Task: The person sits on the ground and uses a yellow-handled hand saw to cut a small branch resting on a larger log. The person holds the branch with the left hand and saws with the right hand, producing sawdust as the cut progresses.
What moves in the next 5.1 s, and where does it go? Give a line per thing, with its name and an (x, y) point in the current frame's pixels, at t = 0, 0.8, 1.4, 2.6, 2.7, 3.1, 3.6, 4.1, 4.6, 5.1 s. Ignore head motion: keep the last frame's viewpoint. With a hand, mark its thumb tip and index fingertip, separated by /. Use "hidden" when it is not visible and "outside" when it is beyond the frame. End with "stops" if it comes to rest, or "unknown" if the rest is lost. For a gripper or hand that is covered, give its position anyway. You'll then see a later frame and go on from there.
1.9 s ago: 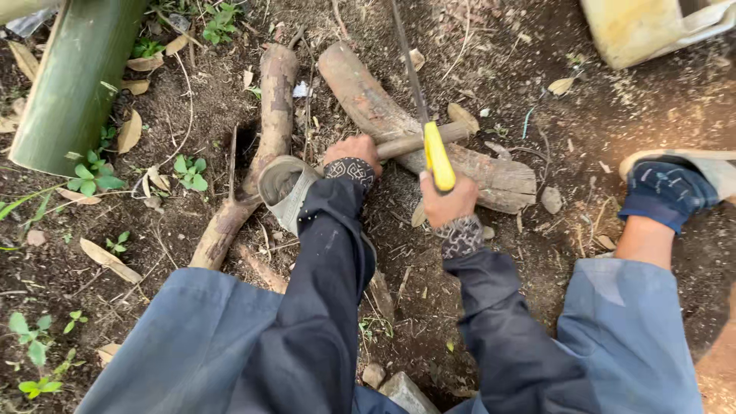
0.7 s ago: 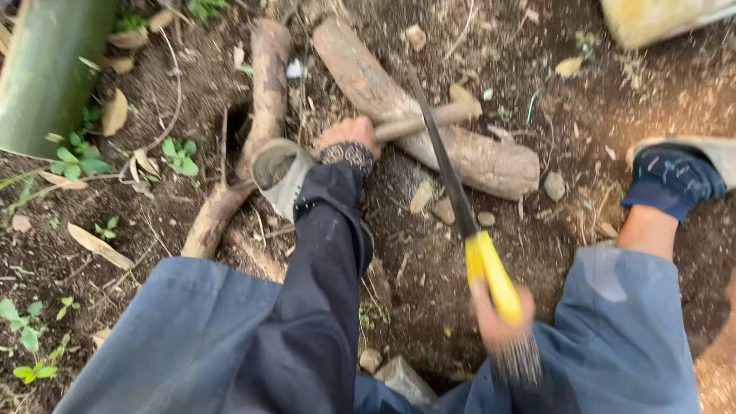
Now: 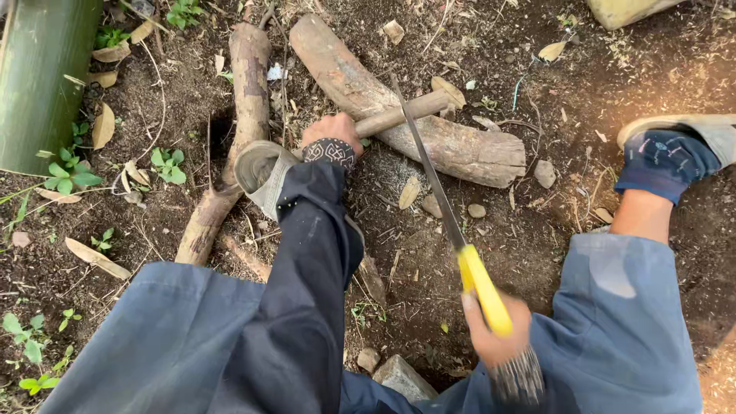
yellow-handled hand saw: (451, 223) (432, 207) (456, 232) (396, 88) (461, 155) (518, 251) (525, 245) (529, 244) (518, 244) (529, 253)
small hoe with a wooden branch handle: (311, 145) (313, 144) (309, 141) (295, 132) (298, 128) (295, 167) (303, 124) (311, 121) (332, 142) (318, 109)
left hand: (360, 144)/(345, 139) (359, 143)/(346, 136) (358, 148)/(345, 137) (348, 140)/(335, 128) (345, 134)/(332, 127) (330, 152)/(324, 137) (366, 125)/(344, 122) (376, 114)/(344, 121) (395, 131)/(371, 134) (374, 89)/(345, 110)
right hand: (467, 297)/(470, 294) (441, 273)/(444, 271) (471, 312)/(471, 307) (417, 178)/(427, 176) (469, 246)/(477, 236) (499, 322)/(503, 318) (508, 327)/(512, 321) (507, 324)/(508, 322) (499, 326)/(504, 324) (509, 332)/(518, 325)

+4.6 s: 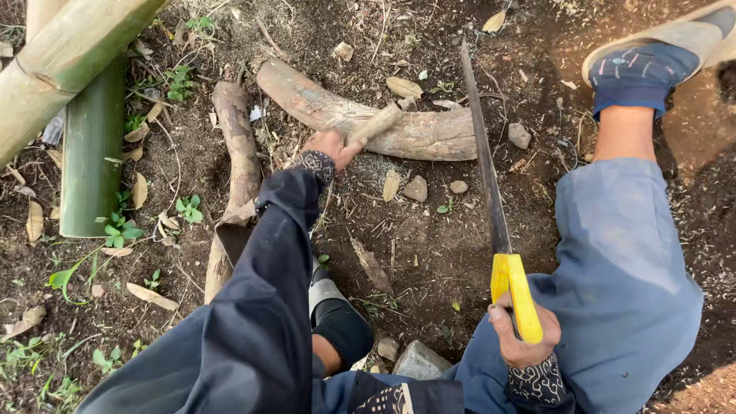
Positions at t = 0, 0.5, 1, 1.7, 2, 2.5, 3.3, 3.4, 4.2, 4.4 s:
yellow-handled hand saw: (496, 216) (511, 223) (510, 219) (490, 221) (467, 194) (416, 142) (388, 157) (385, 156) (366, 125) (376, 150)
small hoe with a wooden branch handle: (311, 166) (295, 140) (276, 82) (316, 168) (305, 176) (317, 153) (309, 166) (310, 167) (302, 169) (300, 170)
left hand: (363, 140)/(346, 149) (337, 109)/(320, 134) (322, 53)/(305, 66) (353, 132)/(341, 139) (349, 133)/(345, 135) (356, 122)/(345, 139) (364, 130)/(345, 156) (364, 129)/(345, 155) (362, 130)/(342, 150) (362, 127)/(342, 148)
right hand: (493, 304)/(499, 301) (507, 309)/(516, 300) (508, 304)/(516, 293) (494, 304)/(505, 287) (490, 281)/(497, 257) (438, 213)/(441, 207) (410, 214)/(421, 211) (408, 216)/(419, 212) (398, 188)/(403, 180) (404, 211)/(410, 203)

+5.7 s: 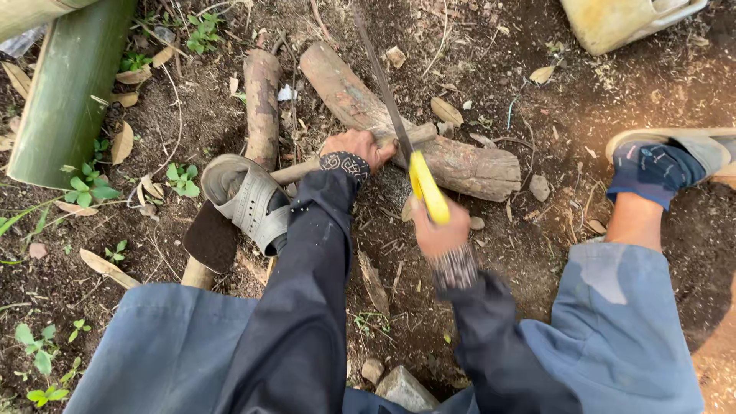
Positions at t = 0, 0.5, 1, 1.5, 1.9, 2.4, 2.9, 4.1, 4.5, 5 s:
yellow-handled hand saw: (401, 131) (398, 116) (405, 143) (397, 114) (433, 215) (400, 109) (424, 176) (441, 231) (407, 143) (443, 212)
left hand: (397, 146)/(367, 154) (398, 143)/(370, 154) (396, 142)/(368, 156) (376, 166)/(367, 152) (376, 165)/(368, 152) (377, 163)/(369, 153) (375, 161)/(369, 151) stops
right hand: (418, 206)/(421, 199) (414, 188)/(419, 183) (425, 218)/(429, 214) (414, 177)/(419, 175) (449, 289)/(452, 283) (416, 171)/(421, 180) (446, 243)/(454, 245) (457, 305)/(458, 301) (428, 209)/(431, 202) (462, 285)/(466, 284)

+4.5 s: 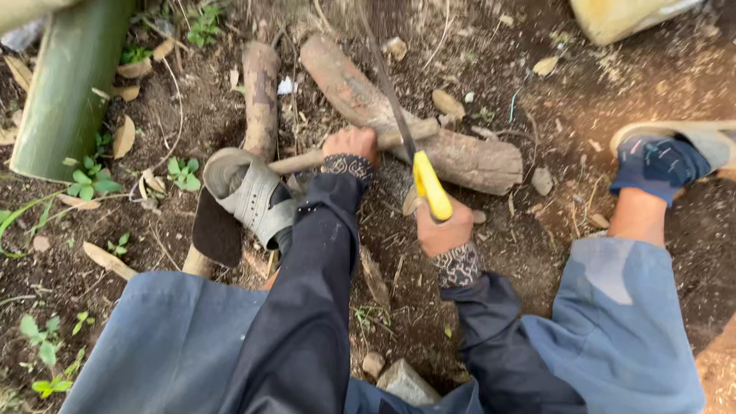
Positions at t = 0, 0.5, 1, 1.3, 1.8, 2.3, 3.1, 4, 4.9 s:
yellow-handled hand saw: (405, 132) (441, 202) (440, 221) (419, 147) (451, 245) (407, 107) (444, 234) (407, 122) (418, 149)
left hand: (369, 145)/(366, 145) (371, 149)/(367, 149) (373, 149)/(363, 145) (373, 145)/(368, 143) (374, 152)/(367, 150) stops
right hand: (425, 198)/(429, 192) (459, 275)/(463, 274) (460, 293)/(464, 291) (439, 213)/(453, 222) (465, 318)/(467, 312) (425, 170)/(431, 168) (458, 300)/(460, 297) (423, 196)/(428, 190) (437, 222)/(442, 224)

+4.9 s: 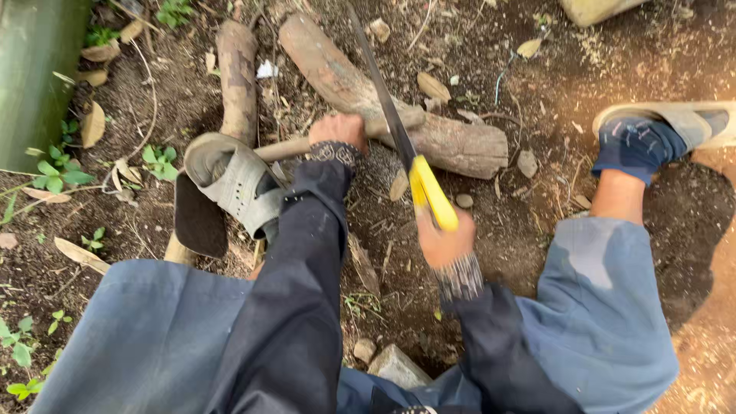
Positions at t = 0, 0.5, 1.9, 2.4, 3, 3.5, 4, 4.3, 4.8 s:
yellow-handled hand saw: (401, 139) (402, 138) (398, 125) (433, 222) (434, 237) (405, 154) (395, 109) (419, 217) (399, 128)
right hand: (422, 212)/(426, 213) (416, 207)/(421, 209) (417, 194)/(421, 196) (449, 290)/(451, 286) (443, 302)/(444, 299) (418, 221)/(422, 220) (405, 175)/(406, 174) (428, 278)/(429, 276) (415, 200)/(419, 199)

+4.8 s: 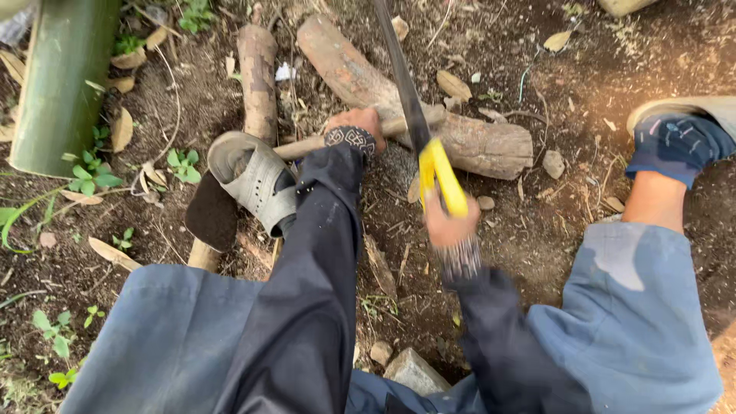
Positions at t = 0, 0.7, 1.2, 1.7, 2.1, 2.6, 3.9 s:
yellow-handled hand saw: (415, 121) (419, 129) (417, 103) (452, 219) (425, 133) (418, 109) (429, 135)
right hand: (431, 196)/(436, 195) (432, 197)/(439, 202) (436, 174)/(438, 175) (469, 291)/(472, 286) (439, 206)/(442, 204) (435, 180)/(438, 181) (443, 204)/(447, 208)

